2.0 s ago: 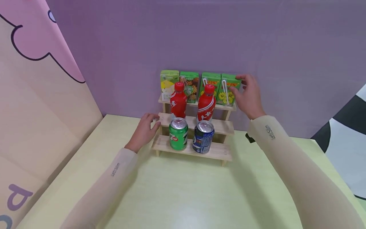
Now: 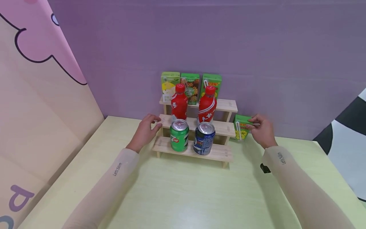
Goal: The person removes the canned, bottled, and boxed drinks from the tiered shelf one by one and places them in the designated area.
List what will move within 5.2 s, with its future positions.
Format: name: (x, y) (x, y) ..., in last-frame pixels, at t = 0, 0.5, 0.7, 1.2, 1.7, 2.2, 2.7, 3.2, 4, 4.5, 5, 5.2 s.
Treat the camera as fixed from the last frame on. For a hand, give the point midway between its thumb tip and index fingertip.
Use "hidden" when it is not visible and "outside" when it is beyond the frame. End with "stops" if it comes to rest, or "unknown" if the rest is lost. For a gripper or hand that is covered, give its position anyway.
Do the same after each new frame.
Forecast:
green drink carton with yellow flowers: (212, 84) (212, 84) (212, 84) (212, 84) (211, 84) (215, 85) (236, 89) (268, 107) (260, 132) (257, 136) stops
right hand: (252, 124) (251, 124) (252, 116) (235, 91) (221, 83) (224, 86) (250, 86) (281, 104) (270, 129) (268, 124) (252, 105) (245, 101)

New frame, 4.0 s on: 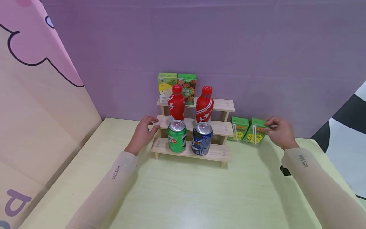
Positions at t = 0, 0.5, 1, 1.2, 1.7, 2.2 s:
right hand: (267, 128) (265, 123) (249, 104) (242, 100) (203, 84) (195, 86)

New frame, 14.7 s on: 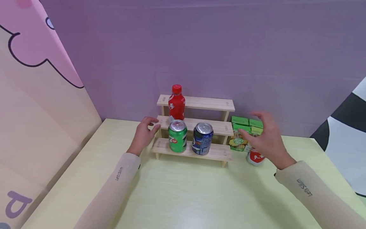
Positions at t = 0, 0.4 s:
right hand: (249, 123) (204, 108)

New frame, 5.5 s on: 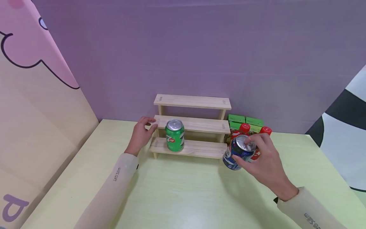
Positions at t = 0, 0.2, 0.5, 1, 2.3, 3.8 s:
blue soda can: (238, 153) (252, 158) (260, 163) stops
green 7-Up can: (174, 135) (174, 135) (174, 135) (174, 135) (175, 135) (239, 165)
right hand: (244, 150) (257, 155) (265, 159) (265, 158) (180, 132) (242, 164)

